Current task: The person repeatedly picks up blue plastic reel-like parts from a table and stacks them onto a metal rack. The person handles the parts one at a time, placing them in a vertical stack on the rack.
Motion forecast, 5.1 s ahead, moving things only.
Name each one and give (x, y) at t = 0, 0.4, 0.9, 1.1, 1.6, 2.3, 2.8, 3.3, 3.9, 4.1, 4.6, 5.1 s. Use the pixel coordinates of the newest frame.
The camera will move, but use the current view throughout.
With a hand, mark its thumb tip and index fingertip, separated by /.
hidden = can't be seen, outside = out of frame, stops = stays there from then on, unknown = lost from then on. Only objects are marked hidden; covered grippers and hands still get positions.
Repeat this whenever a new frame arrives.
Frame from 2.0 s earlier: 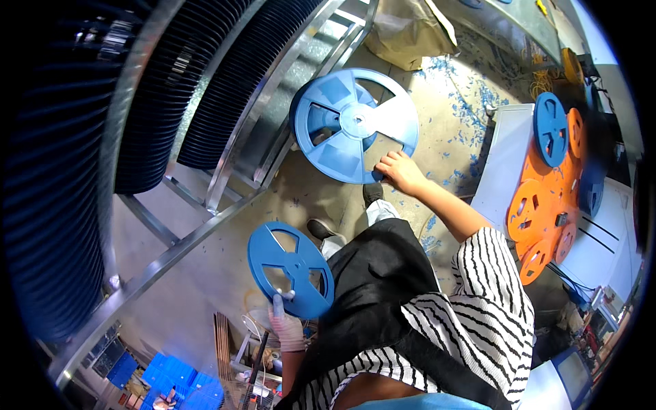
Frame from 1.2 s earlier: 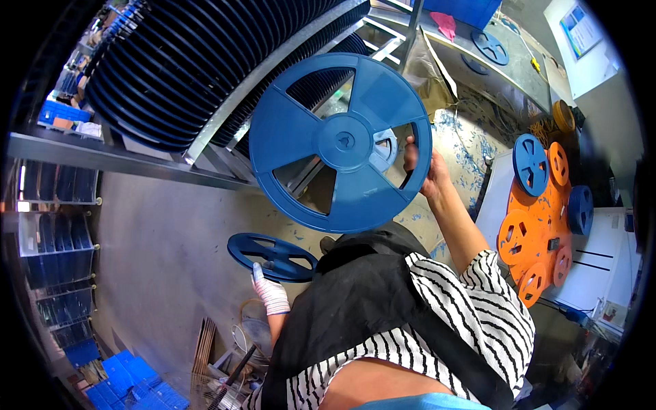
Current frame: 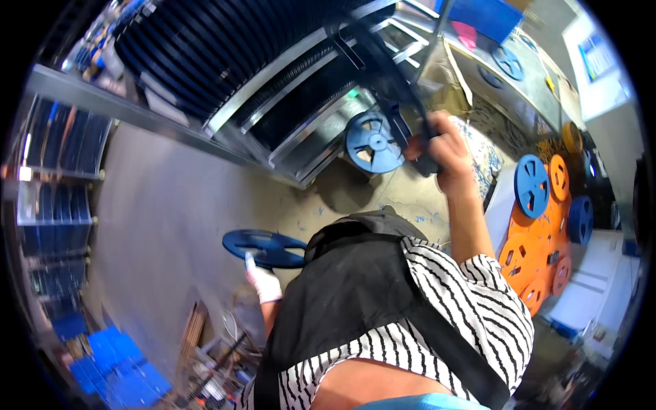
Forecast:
wide blue plastic reel: (381, 87) (393, 91) (398, 86) (391, 82) (337, 131) (264, 204) (264, 208) (266, 209) (256, 206) (279, 207) (254, 81) (205, 91)
thin blue plastic reel: (266, 249) (262, 233) (264, 230) (263, 233) (251, 233) (181, 237) (177, 237) (179, 239) (171, 243) (188, 229) (239, 260) (239, 258)
left hand: (247, 252)/(255, 250) (239, 234)/(248, 236) (246, 233)/(254, 229) (245, 234)/(253, 233) (228, 240)/(232, 238) (223, 277)/(220, 257) (227, 287)/(220, 265) (226, 287)/(222, 266) (196, 270)/(202, 250) (197, 254)/(206, 237) (218, 269)/(223, 255) (220, 264)/(223, 255)
right hand: (427, 142)/(414, 127) (376, 180)/(382, 165) (379, 182)/(386, 160) (372, 182)/(376, 162) (364, 210)/(356, 203) (335, 235)/(316, 213) (246, 169)/(250, 170) (255, 166)/(261, 168) (348, 226)/(333, 222) (369, 208)/(357, 192) (410, 111)/(372, 114) (310, 138)/(290, 136)

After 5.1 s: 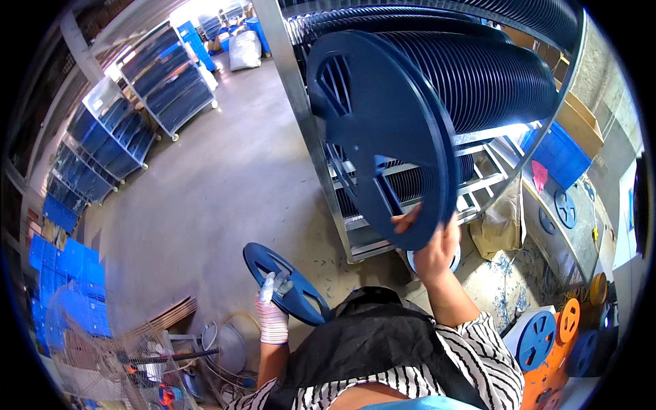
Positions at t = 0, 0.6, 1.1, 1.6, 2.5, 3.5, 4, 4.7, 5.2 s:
wide blue plastic reel: (377, 141) (333, 113) (322, 89) (322, 83) (319, 80) (345, 94) (342, 92) (335, 87) (327, 77)
thin blue plastic reel: (287, 284) (270, 271) (273, 251) (265, 200) (266, 193) (294, 129) (297, 130) stops
left hand: (269, 279)/(274, 273) (257, 267)/(261, 263) (268, 248)/(272, 246) (265, 199)/(269, 198) (267, 190)/(272, 190) (313, 139)/(319, 111) (309, 129)/(322, 112) stops
right hand: (431, 216)/(419, 208) (355, 171)/(351, 166) (367, 139)/(370, 130) (362, 158)/(370, 151) (364, 143)/(380, 134) (402, 174)/(391, 171) (394, 166)/(377, 174) (372, 159)/(372, 167) (389, 130)/(379, 131)

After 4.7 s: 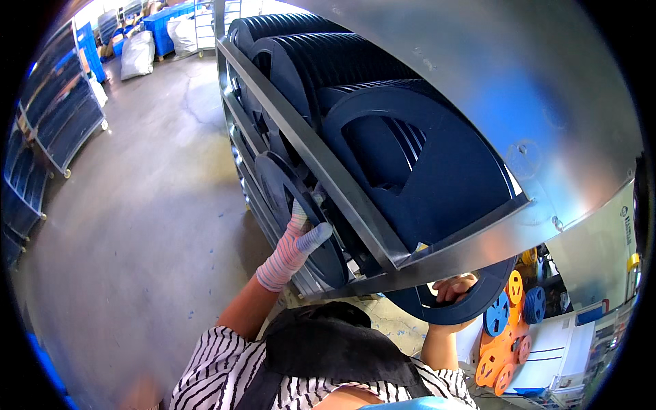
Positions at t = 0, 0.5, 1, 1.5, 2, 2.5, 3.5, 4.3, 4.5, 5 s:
wide blue plastic reel: (425, 200) (423, 188) (414, 184) (392, 171) (377, 176) (392, 212) stops
thin blue plastic reel: (300, 218) (300, 219) (301, 223) (297, 230) (265, 257) (255, 313) (302, 392) (290, 352) (287, 345) (286, 341)
left hand: (327, 227)/(322, 191) (326, 227)/(314, 184) (320, 217)/(318, 191) (301, 214)/(301, 187) (260, 263)/(264, 241) (238, 311)/(233, 290) (284, 392)/(271, 380) (273, 351)/(263, 338) (273, 345)/(264, 332) (275, 339)/(265, 327)
right hand: (470, 294)/(454, 290) (499, 275)/(477, 266) (467, 265)/(469, 250) (442, 227)/(449, 207) (420, 226)/(429, 197) (371, 263)/(388, 241) (356, 262)/(366, 250) (388, 226)/(410, 194) (394, 223)/(414, 191) (367, 257)/(383, 235)

